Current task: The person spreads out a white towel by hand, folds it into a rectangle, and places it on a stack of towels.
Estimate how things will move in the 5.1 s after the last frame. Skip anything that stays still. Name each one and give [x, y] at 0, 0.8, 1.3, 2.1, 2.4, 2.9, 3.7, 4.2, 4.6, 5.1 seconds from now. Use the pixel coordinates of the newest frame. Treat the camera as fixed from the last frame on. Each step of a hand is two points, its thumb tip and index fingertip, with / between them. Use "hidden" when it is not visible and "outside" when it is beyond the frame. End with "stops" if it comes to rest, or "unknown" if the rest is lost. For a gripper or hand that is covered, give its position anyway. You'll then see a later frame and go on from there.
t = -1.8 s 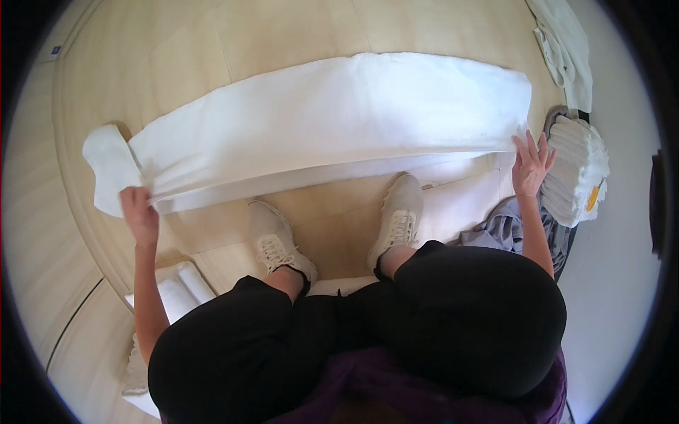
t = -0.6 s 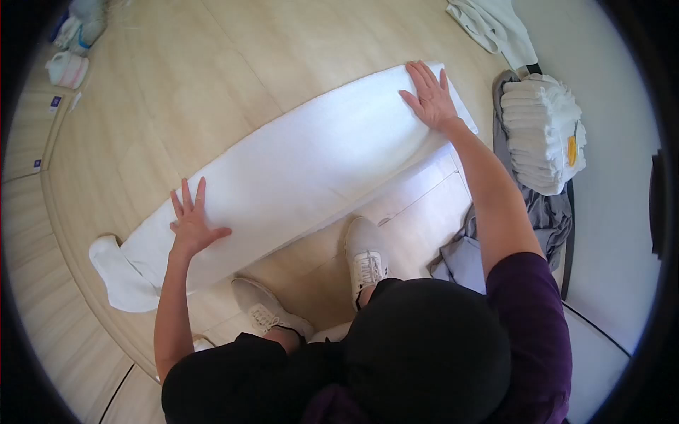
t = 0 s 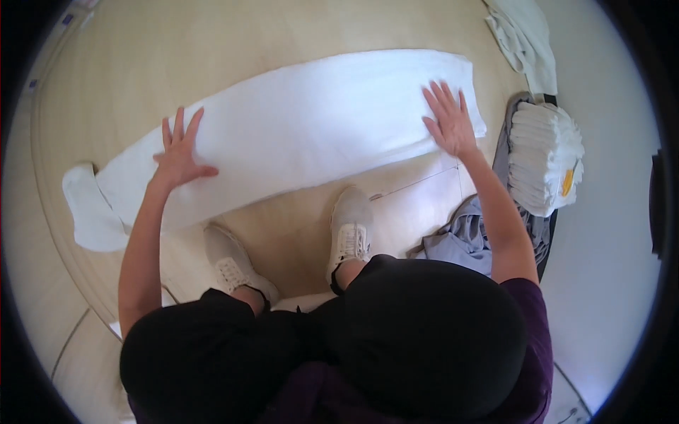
white towel: [302, 127] [245, 143] [218, 151] [218, 164] [208, 174] [250, 125] [211, 148] [192, 173] [198, 160] [194, 142]
left hand: [210, 174]/[202, 112] [335, 165]/[344, 134] [277, 132]/[283, 122] [265, 85]/[235, 74] [202, 117]/[192, 104] [157, 188]/[153, 184] [168, 217]/[165, 219] [182, 143]/[177, 129] [148, 135]/[150, 129] [112, 187]/[123, 165]
right hand: [427, 117]/[427, 89] [486, 104]/[486, 94] [330, 145]/[318, 116] [306, 164]/[284, 143] [356, 105]/[366, 77] [470, 51]/[472, 54] [173, 80]/[188, 85] [127, 162]/[99, 191] [133, 143]/[112, 155] [141, 182]/[123, 188]

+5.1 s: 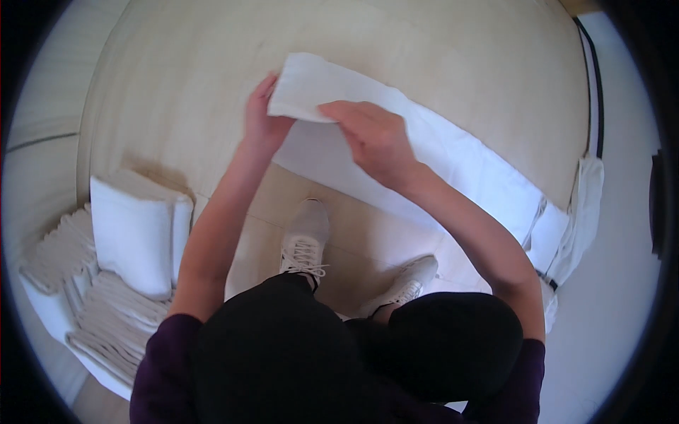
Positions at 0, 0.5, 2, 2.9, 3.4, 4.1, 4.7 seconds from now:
white towel: [424, 154] [401, 160] [412, 154] [473, 183] [481, 185] [481, 191] [482, 179]
left hand: [273, 71]/[296, 65] [266, 123]/[267, 116] [268, 68]/[249, 47] [394, 148]/[384, 86] [431, 151]/[441, 123] [384, 140]/[378, 128] [410, 94]/[401, 70]
right hand: [350, 120]/[333, 103] [482, 213]/[481, 194] [470, 183]/[482, 162] [358, 203]/[359, 167] [440, 196]/[450, 174] [438, 156]/[467, 132] [459, 203]/[458, 174]

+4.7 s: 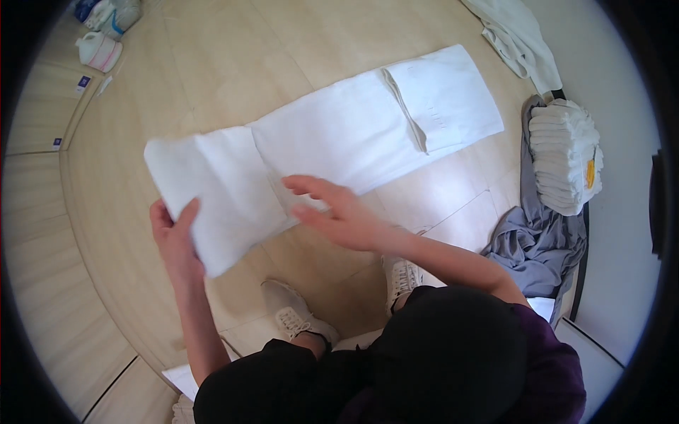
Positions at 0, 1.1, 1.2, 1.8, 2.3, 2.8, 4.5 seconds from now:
white towel: [334, 143] [366, 136] [366, 137] [327, 149] [330, 163] [333, 171] [179, 392]
left hand: [195, 201]/[185, 189] [268, 120]/[265, 118] [265, 129]/[255, 124] [255, 225]/[262, 216] [267, 156]/[254, 149] [273, 194]/[270, 192] outside/[183, 412]
right hand: [298, 212]/[291, 183] [391, 162]/[401, 148] [387, 165]/[397, 151] [346, 152]/[341, 127] [402, 187]/[361, 189] [378, 197]/[375, 189] [364, 205]/[359, 199]

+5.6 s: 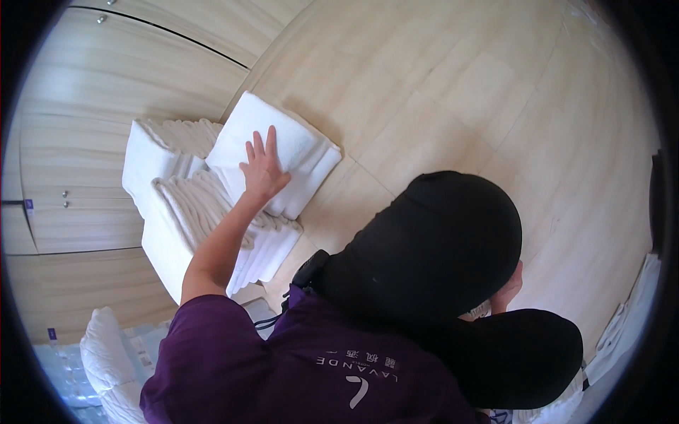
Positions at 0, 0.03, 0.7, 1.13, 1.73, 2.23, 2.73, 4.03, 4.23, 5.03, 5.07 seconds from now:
white towel: [265, 146] [266, 147] [269, 148] [289, 143] stops
white towel: outside outside outside outside outside outside outside [543, 161] [518, 150] [518, 174] [515, 172]
left hand: [284, 174]/[269, 132] [278, 176]/[265, 133] [235, 127]/[217, 127] [258, 136]/[243, 131] [407, 113]/[405, 105] [439, 114]/[444, 112] [512, 165]/[512, 159] [423, 54]/[421, 54] [424, 43]/[417, 24] [391, 33]/[396, 19] [383, 28]/[388, 14]
right hand: [508, 261]/[509, 258] [508, 262]/[509, 258] [508, 263]/[510, 259] [513, 281]/[514, 277] [432, 410]/[440, 417] [388, 414]/[396, 423] outside [604, 270]/[605, 263] [572, 260]/[573, 251] [564, 300]/[577, 283] [565, 298]/[577, 281]

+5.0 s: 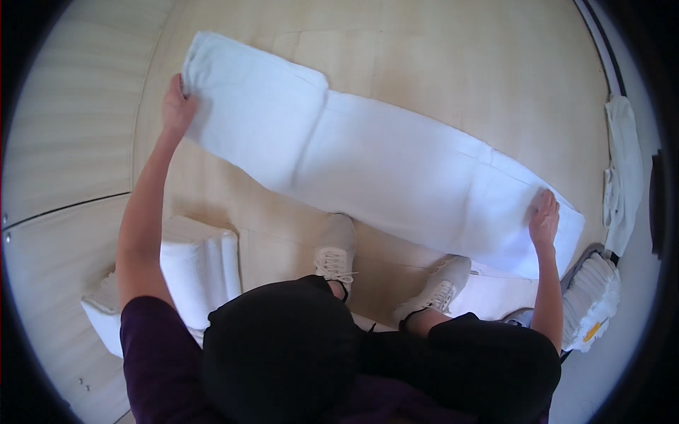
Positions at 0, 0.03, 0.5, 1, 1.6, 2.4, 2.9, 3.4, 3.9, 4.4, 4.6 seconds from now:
white towel: [377, 164] [371, 165] [360, 151] [345, 156] [335, 170] outside [555, 73] [414, 131] [388, 117] [437, 138] [435, 138]
left hand: [190, 95]/[188, 77] [183, 96]/[180, 77] [278, 108]/[282, 89] [186, 159]/[188, 157] [165, 206]/[169, 200] [88, 46]/[88, 38] [90, 100]/[92, 93] [123, 154]/[123, 147] [153, 109]/[148, 109] [226, 141]/[232, 112] [239, 116]/[247, 95]
right hand: [540, 213]/[543, 189] [539, 211]/[543, 187] [545, 218]/[549, 209] [582, 278]/[582, 275] [558, 301]/[557, 297] unknown

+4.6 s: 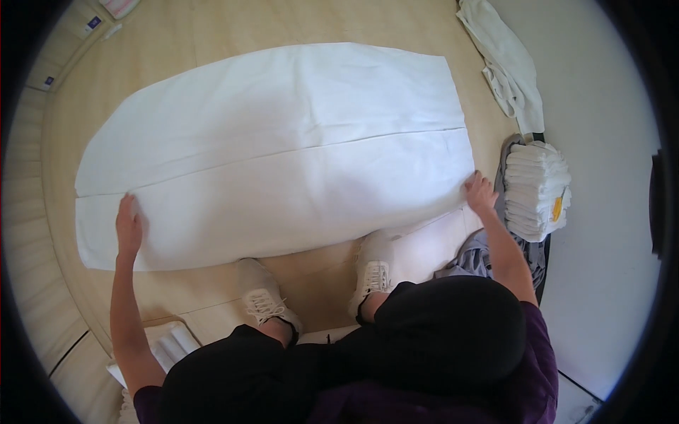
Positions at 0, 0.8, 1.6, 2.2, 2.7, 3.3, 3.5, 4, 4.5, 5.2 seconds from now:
white towel: [281, 154] [262, 157] [276, 148] [277, 160] [264, 153] [264, 181] [259, 184] [256, 183] [279, 174] [292, 168]
left hand: [134, 218]/[131, 196] [136, 182]/[133, 183] [174, 108]/[178, 82] [151, 147]/[150, 133] [94, 156]/[90, 152] [144, 260]/[146, 253] [148, 258]/[151, 251] [162, 226]/[161, 203] [203, 169]/[192, 140] [279, 166]/[270, 133]
right hand: [469, 187]/[479, 172] [456, 133]/[455, 132] [408, 72]/[397, 56] [429, 82]/[412, 68] [473, 63]/[470, 58] [472, 149]/[467, 142] [465, 159]/[459, 152] [437, 142]/[426, 121] [348, 148]/[345, 121] [432, 163]/[438, 142]

